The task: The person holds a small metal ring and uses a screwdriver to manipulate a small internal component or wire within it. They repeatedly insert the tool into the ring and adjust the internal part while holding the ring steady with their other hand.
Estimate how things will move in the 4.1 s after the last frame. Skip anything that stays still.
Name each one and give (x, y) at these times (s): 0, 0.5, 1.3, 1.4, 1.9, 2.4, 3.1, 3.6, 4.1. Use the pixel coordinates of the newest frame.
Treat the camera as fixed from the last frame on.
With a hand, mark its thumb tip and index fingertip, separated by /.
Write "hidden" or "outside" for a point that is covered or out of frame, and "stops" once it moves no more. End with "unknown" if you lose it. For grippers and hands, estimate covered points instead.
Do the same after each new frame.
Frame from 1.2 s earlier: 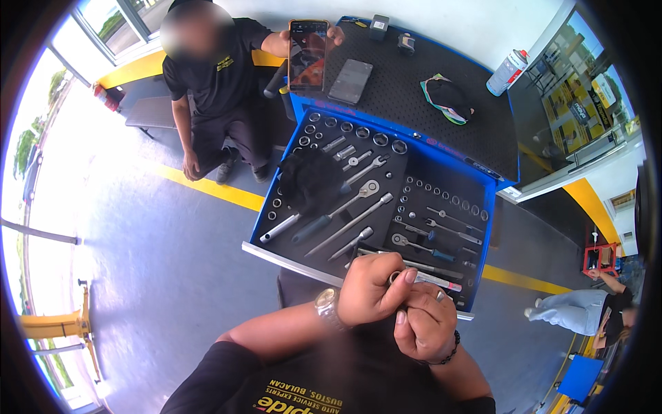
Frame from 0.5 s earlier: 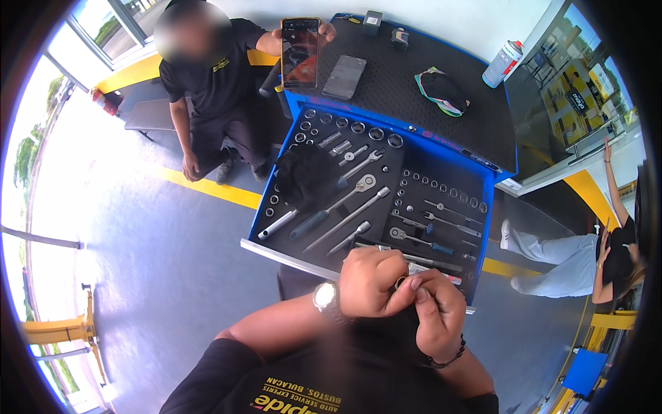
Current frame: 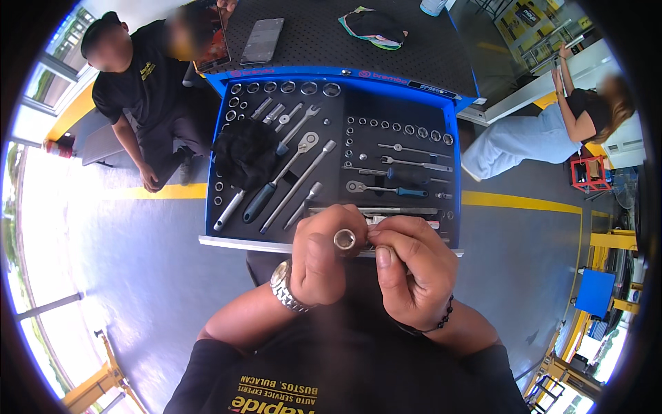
small metal socket (ring): (344, 240) (360, 267) (389, 303) (390, 303) (386, 281) (372, 237) (355, 193) hidden hidden
thin metal wire tool: hidden (380, 291) (402, 318) (403, 317) (383, 307) (374, 266) hidden hidden hidden
left hand: (311, 240)/(357, 241) (312, 253)/(378, 274) (292, 309)/(402, 304) (294, 313)/(395, 305) (370, 269)/(389, 292) (360, 215)/(373, 250) (348, 186)/(355, 213) (357, 189)/(357, 208) (360, 186)/(364, 209)
right hand: (380, 249)/(380, 237) (385, 290)/(391, 278) (406, 320)/(409, 310) (406, 318)/(409, 305) (389, 311)/(389, 320) (379, 265)/(378, 261) (365, 226)/(366, 222) (373, 217)/(371, 216) (372, 224)/(371, 219)

